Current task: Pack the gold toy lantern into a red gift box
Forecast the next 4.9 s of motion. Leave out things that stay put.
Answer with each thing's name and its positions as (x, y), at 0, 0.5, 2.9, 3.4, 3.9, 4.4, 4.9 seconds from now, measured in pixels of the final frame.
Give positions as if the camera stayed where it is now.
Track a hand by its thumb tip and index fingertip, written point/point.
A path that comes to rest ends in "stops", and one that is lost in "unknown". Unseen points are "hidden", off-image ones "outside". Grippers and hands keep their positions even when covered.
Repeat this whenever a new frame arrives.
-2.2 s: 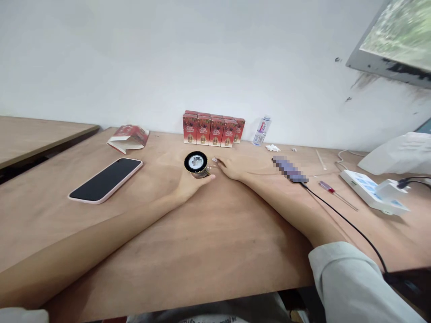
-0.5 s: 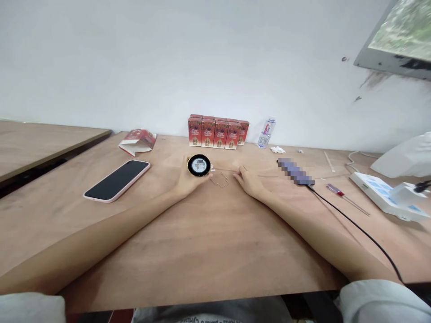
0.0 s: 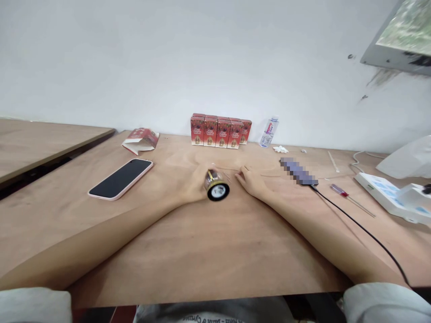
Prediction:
gold toy lantern: (215, 184) (220, 191) (214, 195) (216, 194) (208, 170) (207, 170) (210, 176)
small silver button battery: hidden hidden hidden hidden hidden (228, 170) (222, 180)
left hand: (219, 190)/(217, 174) (219, 199)/(222, 183) (221, 200)/(215, 179) (222, 196)/(216, 178) (216, 179)/(203, 162) (211, 178)/(201, 163) (215, 184)/(206, 167)

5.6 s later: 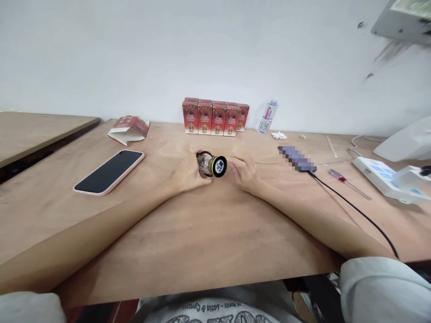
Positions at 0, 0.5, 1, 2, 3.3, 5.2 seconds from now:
gold toy lantern: (209, 164) (205, 159) (208, 163) (197, 152) (209, 167) (194, 149)
left hand: (208, 176)/(206, 155) (205, 170)/(201, 148) (205, 174)/(206, 152) (202, 164)/(194, 144) (206, 179)/(211, 158) (199, 164)/(195, 147)
right hand: (233, 166)/(224, 161) (224, 173)/(222, 174) (227, 170)/(228, 173) (239, 169)/(232, 165) (223, 173)/(218, 175) (210, 154)/(206, 150)

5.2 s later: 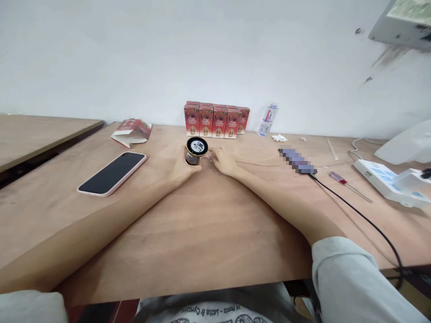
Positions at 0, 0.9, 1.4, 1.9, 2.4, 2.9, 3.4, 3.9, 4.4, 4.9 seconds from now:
gold toy lantern: (195, 152) (207, 164) (208, 166) stops
small white battery cover: (211, 156) (224, 168) (223, 167) (222, 167) (220, 175) (220, 175) (220, 176) (220, 175) (216, 174) (216, 173)
left hand: (200, 166)/(196, 149) (205, 178)/(210, 154) unknown
right hand: (211, 156)/(206, 152) (226, 169)/(226, 168) (224, 170)/(226, 170) (226, 167)/(224, 169) (225, 171)/(220, 173) (225, 173)/(221, 176) (223, 172)/(221, 175) (221, 172)/(219, 165) (218, 176)/(219, 173) (222, 173)/(219, 177)

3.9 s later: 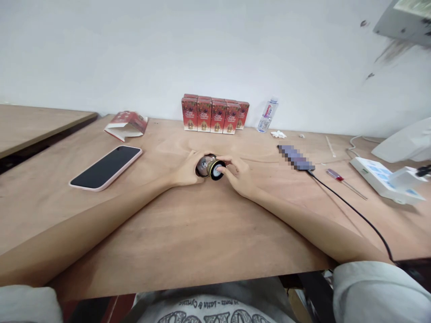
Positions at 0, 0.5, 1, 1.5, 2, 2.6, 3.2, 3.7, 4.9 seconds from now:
gold toy lantern: (209, 166) (205, 166) (206, 165) (206, 164) (194, 147) (196, 148) (199, 152) stops
left hand: (202, 177)/(213, 158) (197, 178)/(212, 157) (197, 178)/(211, 156) (202, 178)/(211, 157) (196, 165)/(201, 148) (197, 165)/(199, 152) (198, 167)/(203, 146) stops
right hand: (218, 167)/(217, 161) (216, 171)/(217, 168) (220, 169)/(217, 172) (221, 168)/(217, 172) (225, 156)/(222, 159) (213, 158)/(212, 160) (206, 137)/(207, 141) (203, 147)/(202, 148) (206, 152)/(203, 153)

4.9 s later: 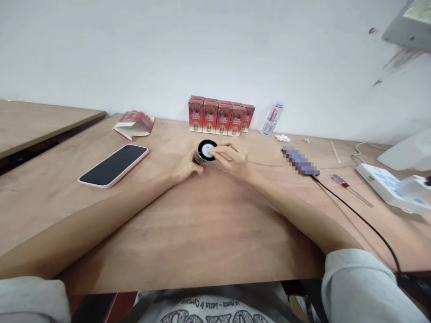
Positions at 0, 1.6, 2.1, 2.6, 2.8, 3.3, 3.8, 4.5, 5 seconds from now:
gold toy lantern: (204, 153) (205, 154) (205, 155) (205, 155) (206, 155) (205, 155) (207, 143) (195, 142) (201, 144)
right hand: (213, 153)/(209, 154) (214, 154)/(213, 158) (213, 154)/(216, 157) (211, 154)/(216, 157) (209, 153)/(215, 157) (206, 153)/(213, 148) (207, 147)/(206, 142) (229, 172)/(225, 171) (231, 163)/(229, 164)

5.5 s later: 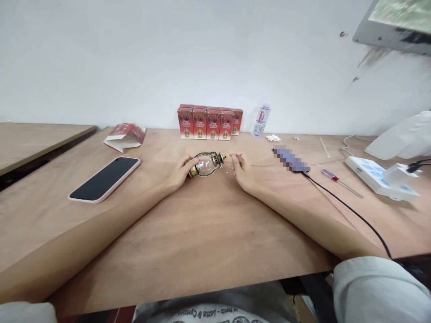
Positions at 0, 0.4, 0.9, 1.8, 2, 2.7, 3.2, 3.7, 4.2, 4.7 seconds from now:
gold toy lantern: (205, 164) (208, 167) (208, 167) (207, 167) (206, 167) (207, 167) (206, 165) (205, 164) (204, 163) (216, 164)
left hand: (200, 158)/(197, 164) (204, 162)/(198, 167) (204, 162)/(199, 167) (200, 161)/(199, 168) (199, 160)/(197, 165) (201, 161)/(201, 164) (202, 160)/(201, 161) (201, 160)/(201, 160) (198, 157)/(195, 157) (209, 163)/(203, 165)
right hand: (232, 155)/(228, 158) (234, 156)/(232, 159) (232, 157)/(230, 160) (230, 158)/(228, 161) (230, 158)/(229, 162) (229, 164)/(227, 163) (220, 170)/(215, 161) (217, 176)/(213, 174) (211, 187)/(201, 175) (222, 166)/(212, 160)

